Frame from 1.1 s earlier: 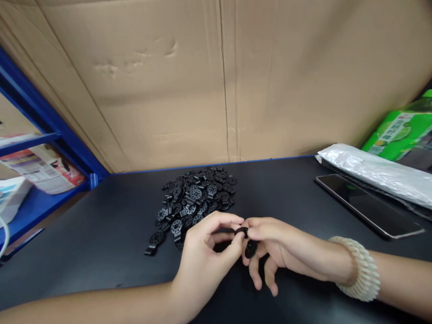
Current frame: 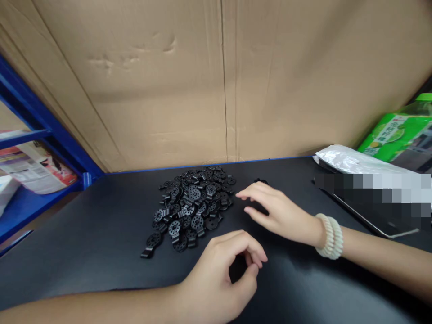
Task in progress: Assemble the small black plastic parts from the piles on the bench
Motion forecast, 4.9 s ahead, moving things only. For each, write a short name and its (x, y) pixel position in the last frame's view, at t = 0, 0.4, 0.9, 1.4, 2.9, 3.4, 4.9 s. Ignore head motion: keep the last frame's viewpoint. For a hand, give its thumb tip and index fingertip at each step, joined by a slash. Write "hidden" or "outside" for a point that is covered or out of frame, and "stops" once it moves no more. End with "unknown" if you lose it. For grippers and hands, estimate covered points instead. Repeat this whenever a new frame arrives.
black plastic clip: hidden (228, 210) (248, 213) (250, 244) (254, 244) (256, 246) (251, 251)
left hand: (251, 265)/(267, 270) (251, 268)/(269, 273) (241, 237)/(232, 223) (258, 255)/(255, 239) (258, 253)/(261, 235) (259, 258)/(264, 240) (243, 238)/(250, 241)
right hand: (248, 206)/(237, 197) (233, 216)/(231, 208) (252, 221)/(248, 216) (252, 255)/(241, 245) (261, 251)/(239, 247) (264, 252)/(247, 250) (251, 250)/(236, 238)

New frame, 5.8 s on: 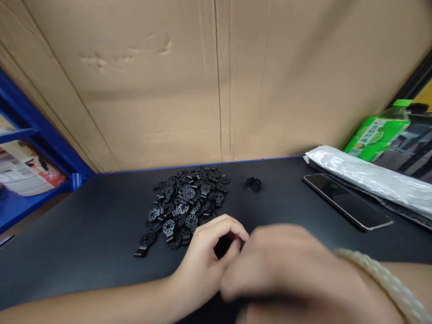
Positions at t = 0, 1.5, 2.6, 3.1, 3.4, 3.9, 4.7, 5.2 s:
black plastic clip: hidden (208, 221) (243, 237) (245, 241) (249, 237) (255, 211) (253, 186) (253, 186)
black plastic clip: hidden hidden hidden hidden hidden hidden (218, 214) (233, 212)
left hand: (236, 238)/(251, 247) (255, 287)/(267, 292) (250, 247)/(250, 231) (252, 249)/(259, 236) (249, 247)/(251, 236) (233, 235)/(243, 233) (253, 287)/(277, 302) (244, 264)/(259, 260)

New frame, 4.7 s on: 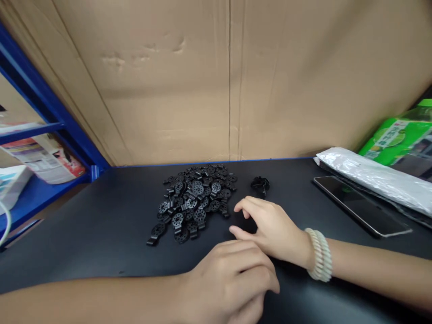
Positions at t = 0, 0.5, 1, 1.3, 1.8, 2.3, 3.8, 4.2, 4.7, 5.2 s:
black plastic clip: (225, 211) (240, 209) (250, 236) (251, 246) (255, 244) (259, 242) (278, 187) (275, 190) stops
black plastic clip: hidden (213, 211) (213, 211) (213, 211) (213, 211) (213, 211) (213, 211) (213, 211) (212, 210) (251, 220)
left hand: (258, 283)/(282, 299) (250, 259)/(265, 257) (258, 248)/(254, 233) (264, 253)/(265, 244) (263, 257)/(271, 253) (252, 243)/(259, 237) (253, 264)/(270, 270) (254, 271)/(271, 280) (257, 278)/(275, 290) (247, 230)/(245, 219)
right hand: (234, 224)/(235, 215) (243, 217)/(246, 214) (253, 249)/(247, 236) (259, 260)/(244, 245) (269, 260)/(251, 247) (275, 259)/(249, 244) (286, 191)/(272, 182) (271, 181)/(266, 174) (217, 215)/(213, 209) (261, 217)/(254, 221)

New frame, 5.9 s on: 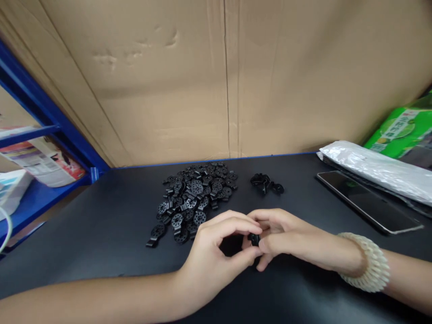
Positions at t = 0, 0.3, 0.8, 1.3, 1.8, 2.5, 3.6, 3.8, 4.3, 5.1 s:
black plastic clip: (254, 238) (258, 246) (257, 246) (257, 246) (251, 223) (268, 185) hidden hidden hidden hidden
black plastic clip: hidden hidden hidden hidden hidden hidden (230, 192) (242, 196) (251, 226) (252, 234)
left hand: (257, 249)/(265, 238) (261, 255)/(273, 248) (258, 255)/(271, 249) (254, 254)/(266, 245) (239, 222)/(243, 221) (242, 228)/(248, 226) (250, 254)/(267, 256) (248, 250)/(262, 250) (250, 222)/(240, 217) (262, 247)/(258, 230)
right hand: (258, 251)/(245, 239) (272, 258)/(254, 246) (271, 257)/(250, 246) (273, 258)/(252, 245) (270, 243)/(243, 220) (271, 191)/(256, 168) (227, 197)/(226, 190) (240, 196)/(239, 200) (263, 225)/(259, 234) (254, 239)/(239, 220)

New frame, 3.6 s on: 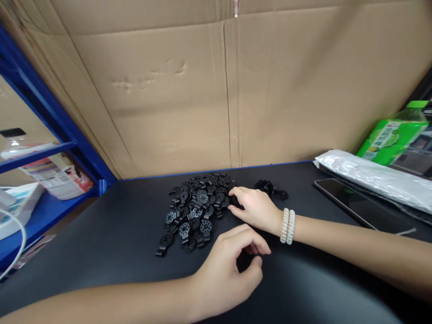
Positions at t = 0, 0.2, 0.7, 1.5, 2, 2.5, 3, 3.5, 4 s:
black plastic clip: (233, 200) (244, 204) (255, 231) (256, 238) (257, 242) (259, 246) (263, 244) (261, 234) (260, 233)
left hand: (255, 258)/(270, 259) (252, 255)/(266, 254) (253, 227)/(244, 223) (265, 251)/(261, 234) (263, 251)/(266, 240) (268, 257)/(273, 251) (266, 247)/(273, 243) (246, 225)/(253, 227) (246, 232)/(256, 240)
right hand: (231, 205)/(230, 198) (243, 203)/(242, 208) (265, 230)/(262, 238) (258, 243)/(244, 226) (263, 255)/(246, 237) (268, 256)/(252, 243) (274, 256)/(256, 242) (274, 248)/(249, 222) (268, 253)/(247, 233)

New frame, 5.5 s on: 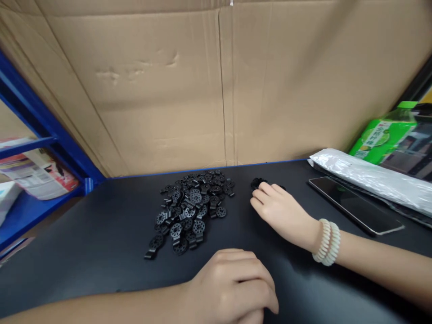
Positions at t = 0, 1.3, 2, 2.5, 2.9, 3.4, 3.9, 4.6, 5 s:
black plastic clip: (219, 212) (253, 233) (250, 236) (254, 243) (257, 248) (260, 247) (270, 190) (264, 190) (264, 190)
left hand: (264, 294)/outside (253, 239)/(251, 234) (250, 244)/(255, 229) (259, 249)/(264, 239) (258, 257)/(269, 251) (249, 237)/(254, 236) (242, 231)/(246, 228) (251, 266)/(252, 228) (223, 207)/(219, 203)
right hand: (258, 204)/(257, 210) (255, 242)/(249, 228) (256, 240)/(240, 217) (261, 253)/(241, 241) (266, 255)/(252, 247) (276, 262)/(247, 240) (275, 203)/(261, 190) (262, 231)/(247, 230) (260, 231)/(250, 235)

